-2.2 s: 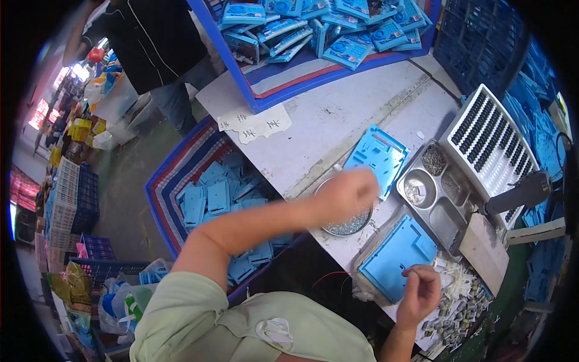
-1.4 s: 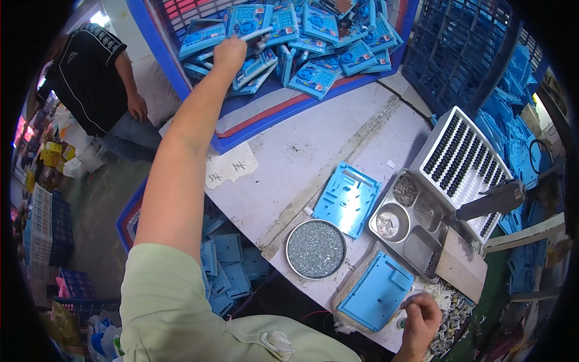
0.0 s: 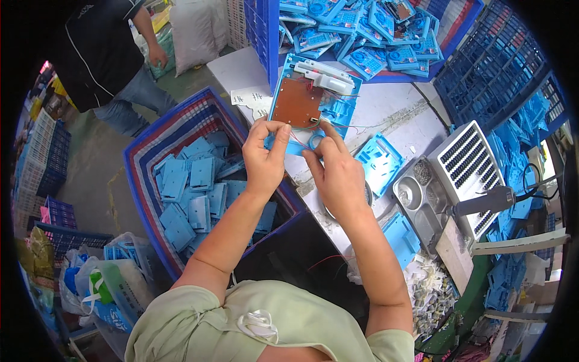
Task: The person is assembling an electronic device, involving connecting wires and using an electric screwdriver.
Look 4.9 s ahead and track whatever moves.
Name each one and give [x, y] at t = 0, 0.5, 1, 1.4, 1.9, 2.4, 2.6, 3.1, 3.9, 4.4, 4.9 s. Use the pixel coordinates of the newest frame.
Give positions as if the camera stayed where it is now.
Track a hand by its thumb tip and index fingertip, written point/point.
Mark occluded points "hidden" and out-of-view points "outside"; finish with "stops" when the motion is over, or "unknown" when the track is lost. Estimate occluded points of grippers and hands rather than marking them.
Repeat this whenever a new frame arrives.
open blue toy casing with brown circuit board: [313, 103] [309, 106] [308, 109] [315, 112] [316, 118] [313, 121] [304, 110] [211, 62] [148, 61] stops
left hand: [287, 128]/[284, 130] [283, 128]/[282, 131] [283, 129]/[283, 133] [288, 131]/[288, 135] [289, 136]/[290, 141] [287, 137]/[289, 141] [280, 126]/[282, 130] [243, 86]/[236, 85] [354, 241]/[356, 239] [369, 239]/[369, 238] [375, 243]/[381, 239]
right hand: [305, 154]/[321, 153] [305, 159]/[321, 155] [308, 163]/[323, 161] [311, 173]/[326, 176] [303, 170]/[320, 172] [299, 168]/[315, 169] [313, 172]/[329, 176] [415, 281]/[407, 287] [397, 278]/[400, 277] [389, 276]/[395, 274] [382, 275]/[392, 271]

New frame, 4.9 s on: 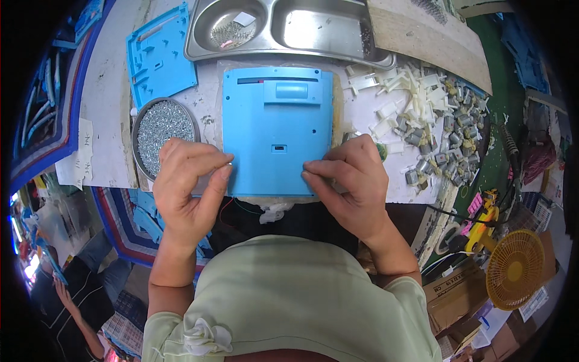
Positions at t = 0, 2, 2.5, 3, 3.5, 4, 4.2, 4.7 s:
left hand: [229, 168]/[224, 159] [203, 208]/[193, 202] [235, 204]/[214, 204] [67, 273]/[63, 271] [69, 262]/[64, 255] [67, 265]/[59, 261] [73, 235]/[62, 230] [58, 288]/[52, 286]
right hand: [310, 173]/[312, 165] [97, 292]/[40, 204] [126, 294]/[75, 231] [179, 177]/[147, 51] [153, 230]/[97, 104] [266, 206]/[236, 16] [329, 213]/[302, 22] [253, 201]/[261, 19]

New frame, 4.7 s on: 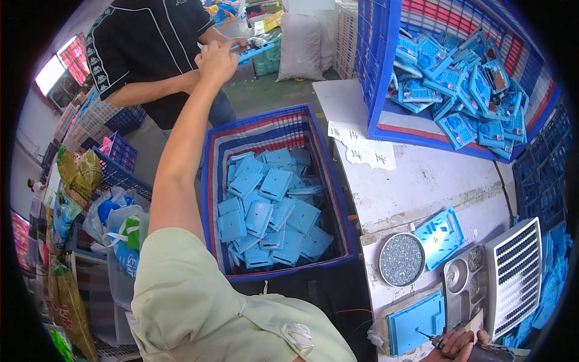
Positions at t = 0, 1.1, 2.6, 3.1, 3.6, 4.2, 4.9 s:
grey electric screwdriver: [479, 353] outside outside [480, 347] [471, 356] [473, 343] [488, 318]
left hand: [231, 53]/[232, 43] [403, 256]/[401, 248] [400, 331]/[403, 327] [397, 331]/[401, 327] [408, 329]/[414, 329] [406, 329]/[413, 324] [408, 322]/[409, 316]
right hand: [470, 343]/[483, 330] outside [447, 347]/[449, 351] [472, 328]/[471, 331] outside/[475, 350] [463, 352]/[472, 335] [471, 290]/[472, 293]

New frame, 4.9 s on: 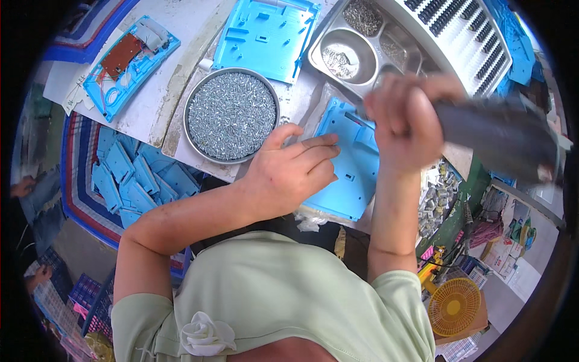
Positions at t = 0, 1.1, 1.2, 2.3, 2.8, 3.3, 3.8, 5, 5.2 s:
grey electric screwdriver: [470, 129] [434, 226] [431, 223] [423, 298] [407, 282] [435, 265] [456, 244] [451, 259] [444, 249]
left hand: [327, 176]/[317, 174] [257, 127]/[256, 113] [242, 114]/[239, 102] [301, 205]/[308, 200] [283, 191]/[315, 169] [278, 185]/[318, 170] [324, 187]/[345, 173] [317, 190]/[345, 184] [322, 186]/[349, 180]
right hand: [389, 82]/[396, 85] [379, 212]/[390, 160] [367, 206]/[380, 158] [406, 308]/[417, 270] [361, 278]/[375, 226] [407, 266]/[423, 216] [430, 223]/[442, 198] [416, 236]/[424, 214] [403, 219]/[415, 197]

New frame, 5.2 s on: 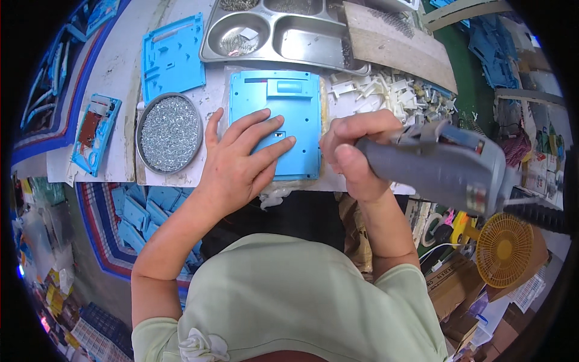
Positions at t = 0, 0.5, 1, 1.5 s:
grey electric screwdriver: [425, 167] [440, 87] [430, 153] [460, 175]
right hand: [337, 150]/[347, 119] [350, 72]/[351, 41] [346, 145]/[348, 116] [365, 157]/[373, 117]

